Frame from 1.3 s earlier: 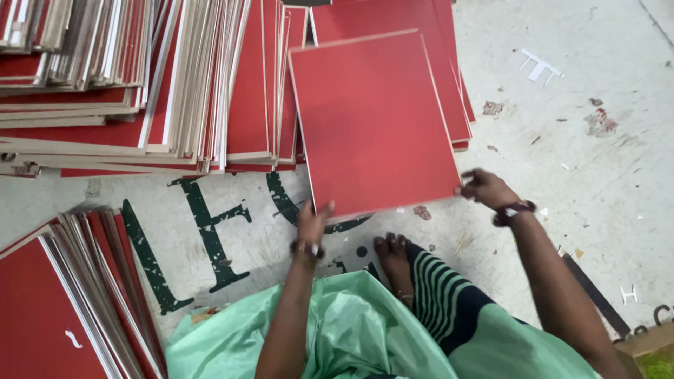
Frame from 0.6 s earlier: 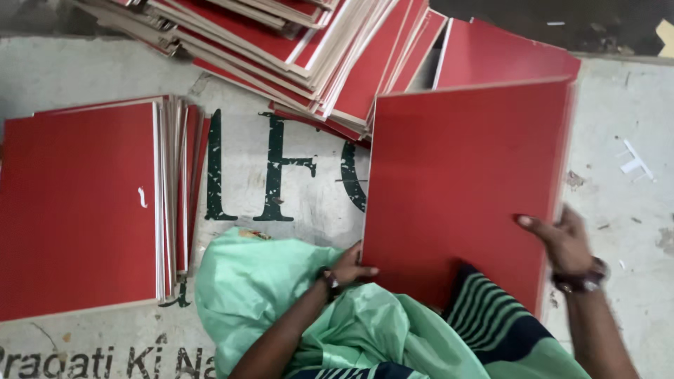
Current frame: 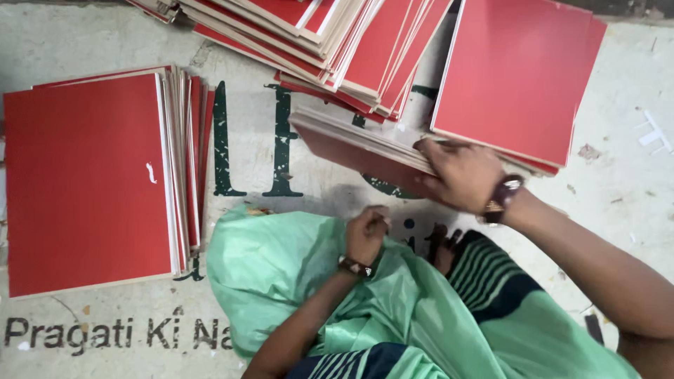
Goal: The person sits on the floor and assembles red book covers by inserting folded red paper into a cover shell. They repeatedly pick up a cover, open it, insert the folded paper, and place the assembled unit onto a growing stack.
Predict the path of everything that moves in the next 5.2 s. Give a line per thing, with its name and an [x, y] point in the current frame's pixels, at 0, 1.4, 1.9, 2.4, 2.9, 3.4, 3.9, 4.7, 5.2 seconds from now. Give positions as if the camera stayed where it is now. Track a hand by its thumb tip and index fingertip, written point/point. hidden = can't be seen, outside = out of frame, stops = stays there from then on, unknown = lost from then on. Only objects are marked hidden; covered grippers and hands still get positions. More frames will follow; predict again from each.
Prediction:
bundle of red cover boards: [395, 160] [378, 195] [384, 186] [396, 167] [395, 175] [393, 163] [395, 163] [390, 182] [385, 205]
left hand: [388, 217]/[389, 208] [353, 169]/[282, 148] [352, 162]/[280, 143] [350, 162]/[314, 125] [364, 154]/[373, 128] [352, 171]/[359, 162] [342, 187]/[352, 179] [337, 207]/[340, 200] [361, 196]/[360, 186]
right hand: [422, 179]/[430, 149] [398, 186]/[384, 179] [412, 163]/[396, 147] [441, 130]/[410, 107] [427, 143]/[396, 128] [450, 105]/[426, 84] [460, 110]/[435, 101] [464, 103]/[443, 97] [440, 192]/[427, 177]

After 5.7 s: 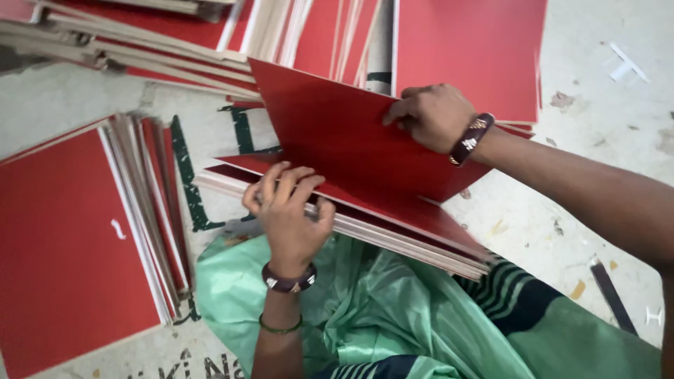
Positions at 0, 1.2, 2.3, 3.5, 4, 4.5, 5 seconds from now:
bundle of red cover boards: [363, 179] [378, 185] [422, 200] [366, 164] [356, 172] [345, 187] [338, 201]
left hand: [323, 197]/[322, 181] [322, 194]/[324, 200] [295, 234]/[300, 236] [338, 144]/[334, 147] [337, 148]/[335, 150] [301, 175]/[226, 178] [290, 187]/[211, 176]
right hand: [405, 120]/[389, 121] [443, 84]/[429, 75] [581, 118]/[574, 105] [443, 166]/[446, 135] [407, 186]/[397, 140] [398, 167]/[350, 122] [375, 188]/[350, 176]

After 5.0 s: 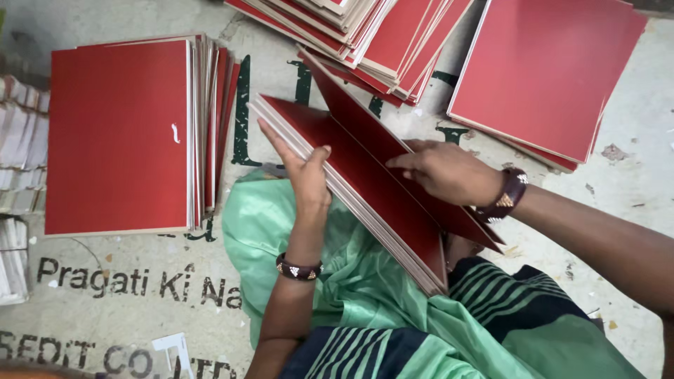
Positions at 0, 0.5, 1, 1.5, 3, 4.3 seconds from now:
bundle of red cover boards: [369, 179] [372, 162] [380, 163] [376, 168] [378, 167] [388, 151]
left hand: [329, 153]/[262, 119] [356, 151]/[307, 110] [338, 160]/[296, 121] [334, 160]/[294, 125] [334, 154]/[298, 116] [362, 128]/[328, 92]
right hand: [408, 177]/[388, 159] [376, 184]/[388, 140] [434, 147]/[425, 110] [440, 148]/[420, 93] [429, 153]/[404, 117] [423, 154]/[419, 102]

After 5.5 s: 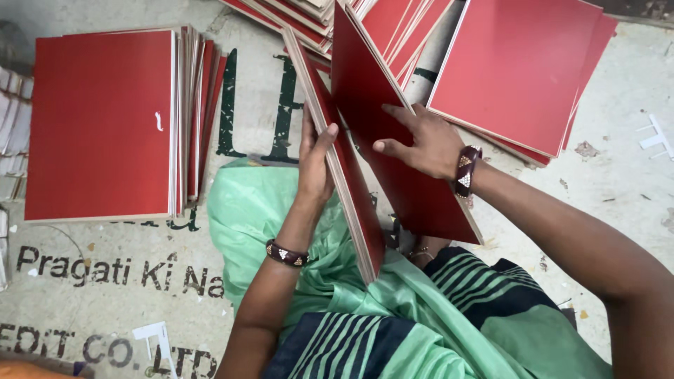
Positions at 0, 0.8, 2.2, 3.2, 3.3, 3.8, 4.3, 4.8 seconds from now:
bundle of red cover boards: [369, 147] [381, 153] [376, 146] [380, 150] [374, 143] [379, 147] [365, 158] [376, 160]
left hand: [335, 129]/[312, 99] [363, 141]/[338, 99] [331, 158]/[308, 108] [329, 163]/[305, 112] [343, 156]/[319, 106] [354, 146]/[335, 99] [310, 171]/[306, 141] [331, 160]/[336, 147]
right hand: [376, 147]/[389, 105] [376, 156]/[381, 106] [453, 127]/[432, 83] [415, 143]/[401, 124] [393, 151]/[390, 129] [388, 153]/[391, 113] [427, 157]/[422, 101] [426, 158]/[405, 120]

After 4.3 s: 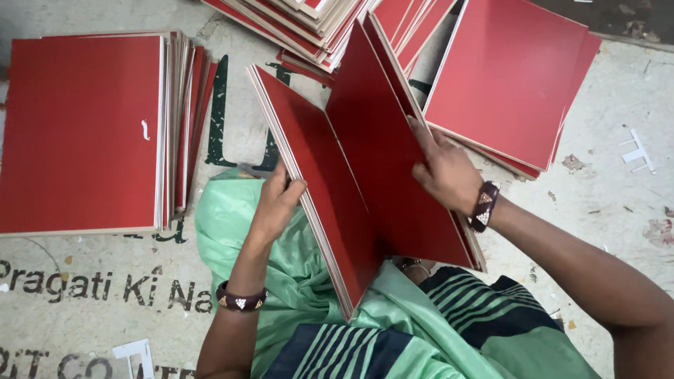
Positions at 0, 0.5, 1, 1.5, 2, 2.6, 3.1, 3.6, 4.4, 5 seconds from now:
bundle of red cover boards: [358, 168] [369, 171] [378, 159] [363, 176] [373, 174] [359, 164] [345, 154] [348, 151] [345, 158] [348, 162]
left hand: [302, 181]/[298, 150] [323, 170]/[328, 156] [357, 153]/[352, 131] [287, 191]/[296, 189] [281, 197]/[279, 195] [336, 156]/[321, 151] [344, 158]/[328, 145] [349, 162]/[337, 148] [327, 176]/[314, 162] [323, 162]/[312, 155]
right hand: [420, 169]/[415, 113] [419, 170]/[398, 131] [373, 181]/[389, 132] [429, 167]/[433, 129] [436, 162]/[436, 102] [392, 175]/[368, 149] [343, 147]/[335, 115] [350, 153]/[345, 118] [376, 146]/[358, 99] [346, 151]/[345, 122]

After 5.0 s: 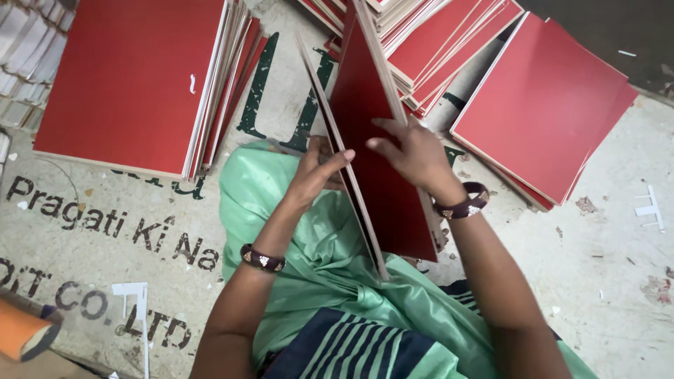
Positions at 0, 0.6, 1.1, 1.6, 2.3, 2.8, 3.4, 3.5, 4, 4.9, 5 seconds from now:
bundle of red cover boards: [371, 158] [361, 148] [363, 148] [365, 144] [371, 156] [369, 152] [360, 149] [360, 147] [363, 150] [359, 146] [355, 140]
left hand: [348, 152]/[336, 145] [352, 155]/[340, 143] [359, 158]/[344, 141] [365, 156]/[348, 140] [329, 174]/[321, 151] [331, 173]/[325, 151] [347, 162]/[336, 144] [347, 163]/[337, 144] [319, 181]/[315, 153] [314, 160]/[319, 158] [330, 142]/[335, 140]
right hand: [372, 147]/[376, 119] [352, 138]/[348, 128] [354, 147]/[360, 127] [366, 141]/[363, 126] [429, 132]/[408, 112] [412, 143]/[397, 112] [347, 153]/[340, 123] [350, 153]/[341, 122] [423, 121]/[397, 91] [372, 140]/[370, 113] [348, 160]/[351, 121]

